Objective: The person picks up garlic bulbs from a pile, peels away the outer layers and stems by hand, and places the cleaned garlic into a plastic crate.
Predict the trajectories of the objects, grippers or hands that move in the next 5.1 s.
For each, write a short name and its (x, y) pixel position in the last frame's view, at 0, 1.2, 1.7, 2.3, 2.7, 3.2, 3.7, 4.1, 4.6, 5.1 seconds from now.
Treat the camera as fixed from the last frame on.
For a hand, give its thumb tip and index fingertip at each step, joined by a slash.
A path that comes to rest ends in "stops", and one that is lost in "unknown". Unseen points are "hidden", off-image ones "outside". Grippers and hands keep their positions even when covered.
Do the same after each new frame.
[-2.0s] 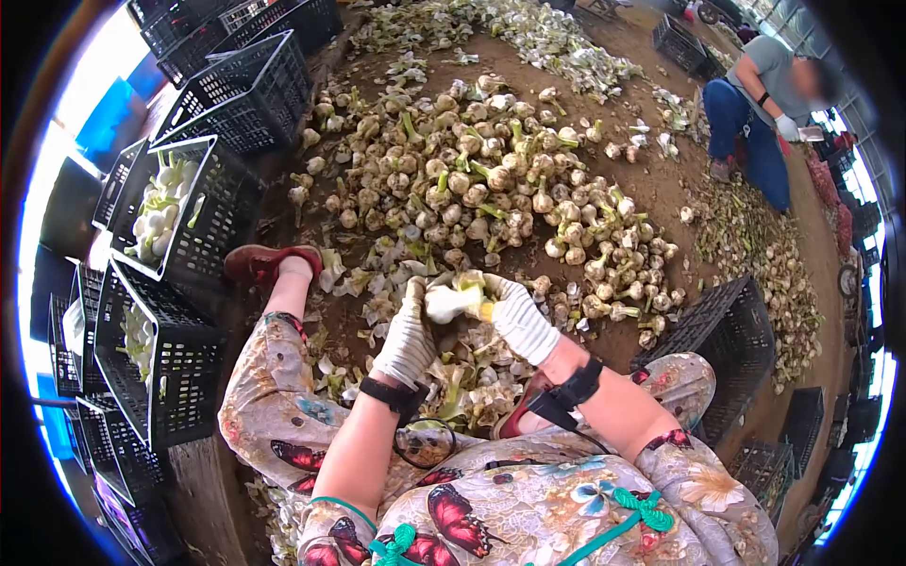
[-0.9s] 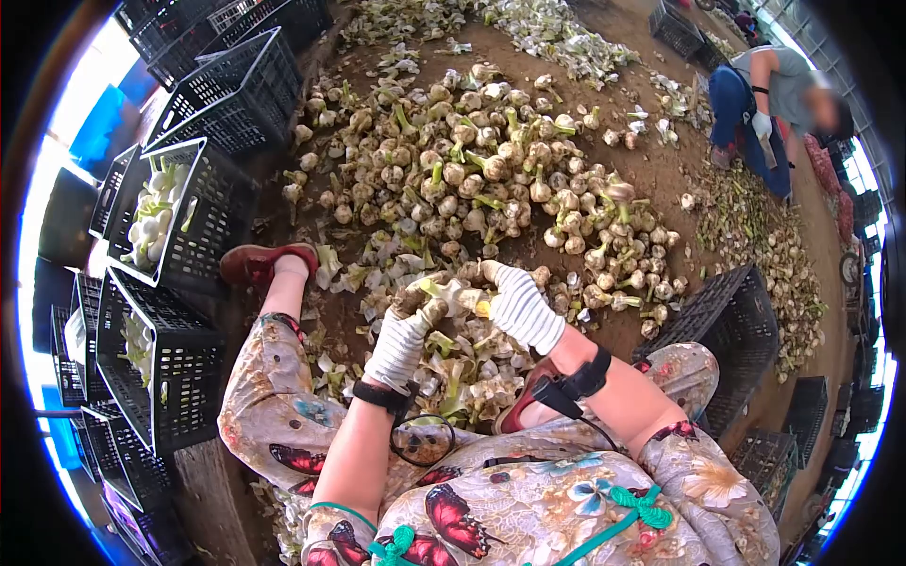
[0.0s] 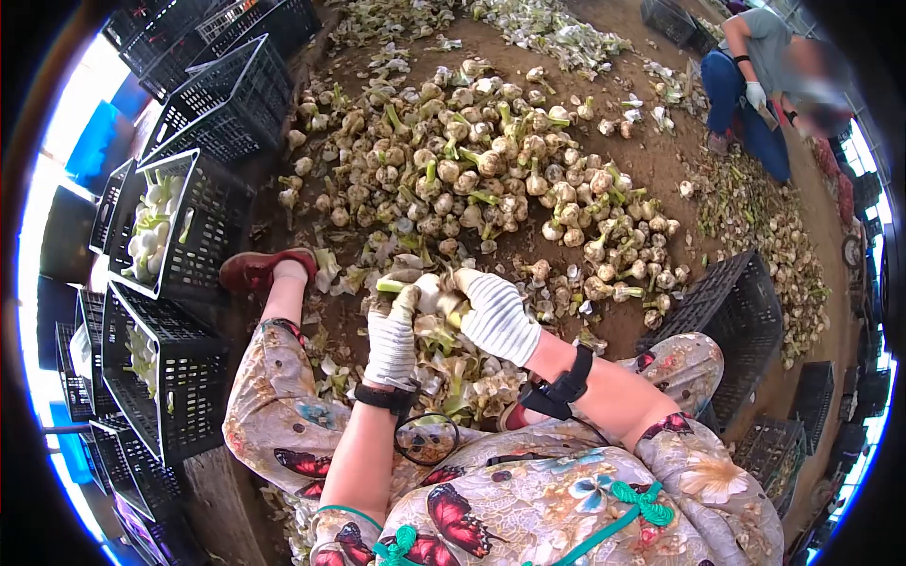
garlic bulb with green stem: (426, 293) (177, 306) hidden hidden hidden hidden hidden hidden hidden hidden
small garlic bulb with thin stem: (539, 269) (539, 269) (536, 265) (444, 298) (447, 308) (440, 296) (427, 304) (439, 304) (429, 296) (168, 317)
small yellow-handled knife: (454, 317) (569, 259) (538, 270) (471, 294) (487, 299) (487, 290) (495, 295) (480, 306) (481, 297) (517, 291)
left hand: (410, 287)/(412, 272) (178, 342)/(192, 296) (355, 267)/(363, 257) (439, 295)/(444, 284) (427, 289)/(460, 291) (411, 279)/(442, 282) (439, 310)/(428, 278) (451, 310)/(436, 279) (412, 292)/(411, 279) (190, 343)/(206, 305)
right hand: (446, 304)/(456, 285) (563, 257)/(571, 258) (537, 274)/(538, 259) (452, 288)/(449, 287) (469, 294)/(461, 296) (469, 289)/(457, 288) (475, 288)/(473, 275) (464, 293)/(470, 286) (472, 299)/(478, 290) (510, 290)/(514, 279)

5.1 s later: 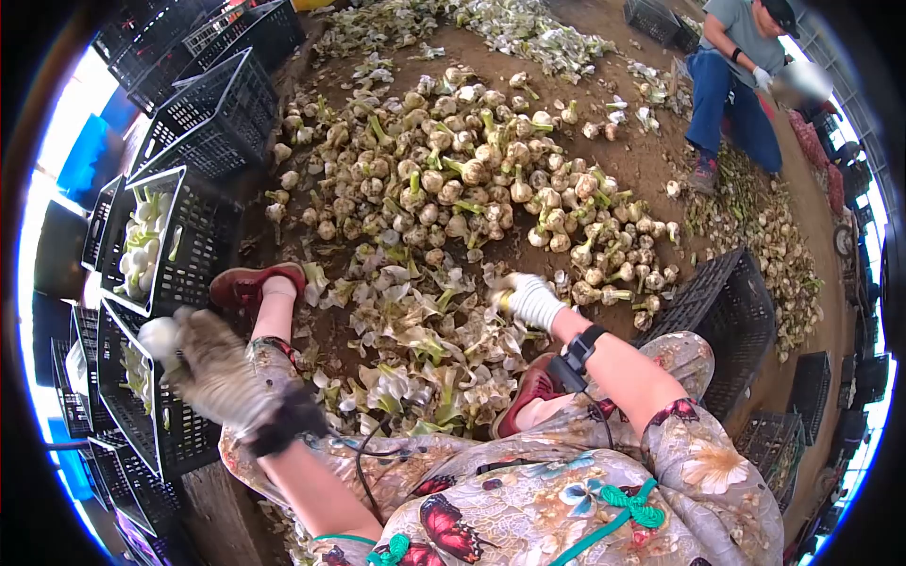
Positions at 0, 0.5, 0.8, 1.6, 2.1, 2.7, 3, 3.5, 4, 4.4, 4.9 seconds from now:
garlic bulb with green stem: hidden (553, 222) (437, 283) (424, 308) (429, 308) (411, 301) (421, 305) (412, 309) (418, 313) (390, 306) (398, 318)
small yellow-handled knife: (503, 300) (489, 282) (479, 269) (469, 307) (471, 315) (460, 317) (463, 323) (449, 306) (448, 318) (448, 327) (446, 320)
left hand: (181, 363)/(196, 324) (324, 286)/(333, 277) (420, 298)/(407, 279) (429, 315)/(418, 285) (442, 317)/(426, 285) (415, 308)/(403, 287) (412, 306)/(413, 288) (415, 302)/(418, 289) (406, 300)/(412, 286) (374, 295)/(391, 286) (379, 299)/(387, 282)
right hand: (496, 299)/(499, 288) (536, 238)/(538, 229) (471, 264)/(460, 255) (449, 301)/(439, 297) (457, 308)/(448, 297) (447, 302)/(437, 290) (447, 315)/(435, 304) (431, 300)/(432, 300) (456, 324)/(455, 314) (431, 322)/(431, 300) (426, 313)/(427, 313)

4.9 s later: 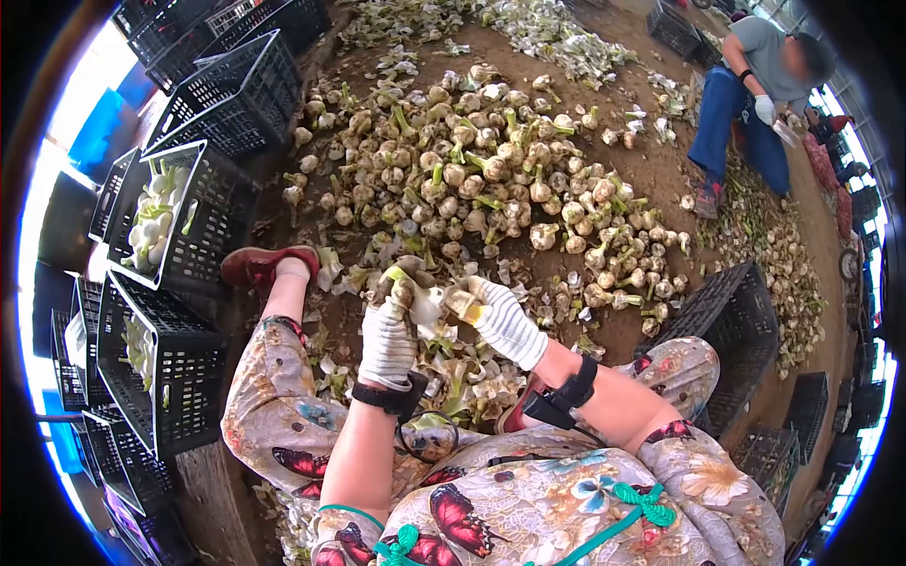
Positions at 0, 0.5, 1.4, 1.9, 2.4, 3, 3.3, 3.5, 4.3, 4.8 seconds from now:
garlic bulb with green stem: (422, 303) (432, 302) (324, 301) hidden hidden hidden hidden hidden hidden hidden
large garlic bulb with thick stem: (544, 236) (544, 236) (544, 236) (541, 234) (425, 274) (436, 306) (428, 302) (426, 296) (440, 316) (439, 304)
small yellow-handled knife: (469, 308) (463, 317) (450, 352) (469, 311) (489, 267) (492, 290) (481, 300) (487, 287) (514, 283) (496, 313)
left hand: (405, 282)/(413, 267) (430, 285)/(427, 274) (316, 293)/(312, 287) (306, 265)/(311, 257) (441, 295)/(423, 260) (424, 298)/(430, 267) (431, 300)/(437, 281) (391, 284)/(437, 274) (443, 323)/(452, 281) (448, 308)/(442, 275)
right hand: (450, 300)/(449, 301) (448, 305)/(455, 302) (439, 343)/(437, 340) (553, 240)/(551, 223) (460, 257)/(450, 255) (473, 287)/(462, 285) (475, 286)/(470, 278) (477, 281)/(466, 266) (483, 276)/(463, 264) (473, 298)/(475, 270)

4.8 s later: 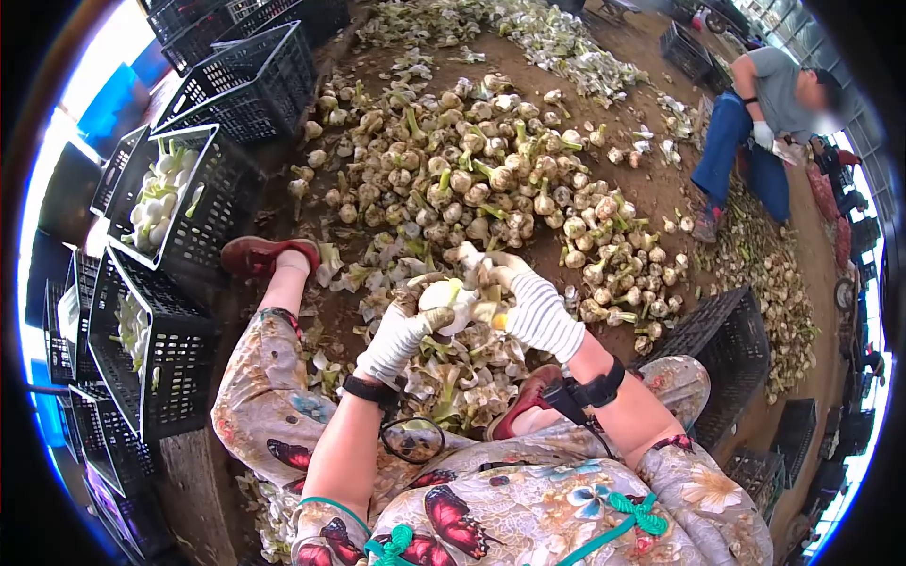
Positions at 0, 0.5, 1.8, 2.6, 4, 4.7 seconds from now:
large garlic bulb with thick stem: (444, 306) (442, 297) (225, 199) hidden hidden hidden
garlic bulb with pale stem: hidden hidden hidden (421, 255) (442, 294) (445, 309)
small yellow-handled knife: (497, 320) (481, 332) (502, 310) (456, 242) (486, 299) (492, 280)
left hand: (451, 312)/(446, 279) (432, 291)/(429, 273) (199, 244)/(234, 210) (412, 288)/(391, 257) (444, 297)/(442, 264) (450, 320)/(445, 275)
right hand: (476, 303)/(479, 276) (467, 313)/(471, 306) (498, 308)/(502, 299) (446, 237)/(445, 232) (470, 285)/(460, 275) (480, 280)/(478, 275)

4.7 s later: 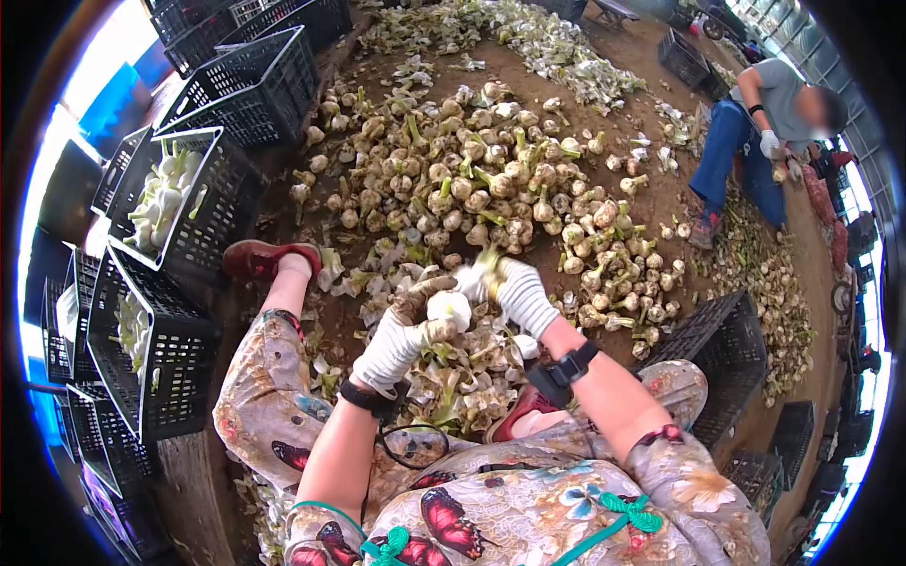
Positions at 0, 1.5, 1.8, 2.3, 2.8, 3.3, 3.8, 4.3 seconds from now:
garlic bulb with pale stem: (449, 311) (430, 288) (436, 295) (409, 294) (286, 277) hidden hidden hidden
garlic bulb with slim green stem: hidden hidden hidden hidden hidden (456, 254) (423, 273) (470, 307)
small yellow-handled knife: (493, 284) (477, 307) (479, 298) (481, 330) (478, 325) (469, 300) (458, 273) (506, 301)
left hand: (454, 322)/(449, 278) (417, 283)/(418, 269) (427, 292)/(426, 274) (384, 278)/(400, 275) (264, 285)/(285, 268) (327, 273)/(319, 256) (421, 289)/(408, 263) (451, 293)/(467, 285)
right hand: (481, 285)/(480, 280) (462, 292)/(463, 285) (459, 291)/(459, 291) (467, 328)/(473, 319) (471, 322)/(482, 317) (453, 272)/(454, 252) (446, 259)/(432, 266) (484, 293)/(472, 292)

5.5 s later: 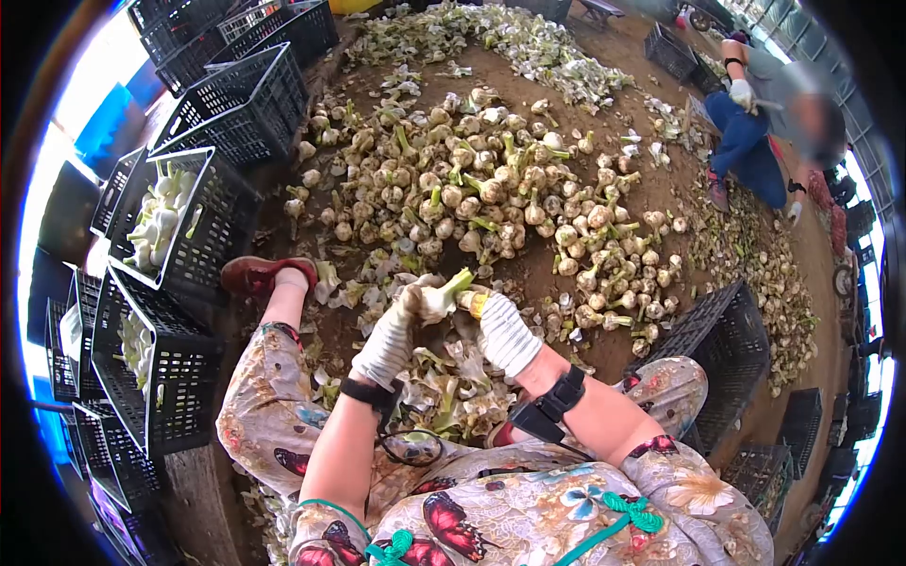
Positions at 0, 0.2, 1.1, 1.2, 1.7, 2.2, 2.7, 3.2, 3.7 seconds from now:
garlic bulb with slim green stem: (433, 301) (431, 299) (434, 310) (429, 305) (441, 308) (437, 301) (418, 298) (128, 332) hidden
small yellow-handled knife: (476, 303) (470, 312) (497, 286) (494, 302) (486, 302) (470, 318) (464, 316) (519, 277) hidden
left hand: (410, 289)/(436, 283) (445, 306)/(425, 276) (431, 318)/(432, 287) (430, 317)/(431, 282) (448, 318)/(437, 293) (427, 302)/(423, 284) (395, 293)/(408, 285) (189, 321)/(200, 304) (346, 269)/(345, 264)
right hand: (459, 298)/(446, 293) (466, 298)/(458, 288) (487, 277)/(488, 270) (483, 294)/(488, 290) (461, 300)/(458, 293) (463, 300)/(464, 296) (447, 308)/(447, 289) (513, 274)/(523, 271) (496, 232)/(497, 224)

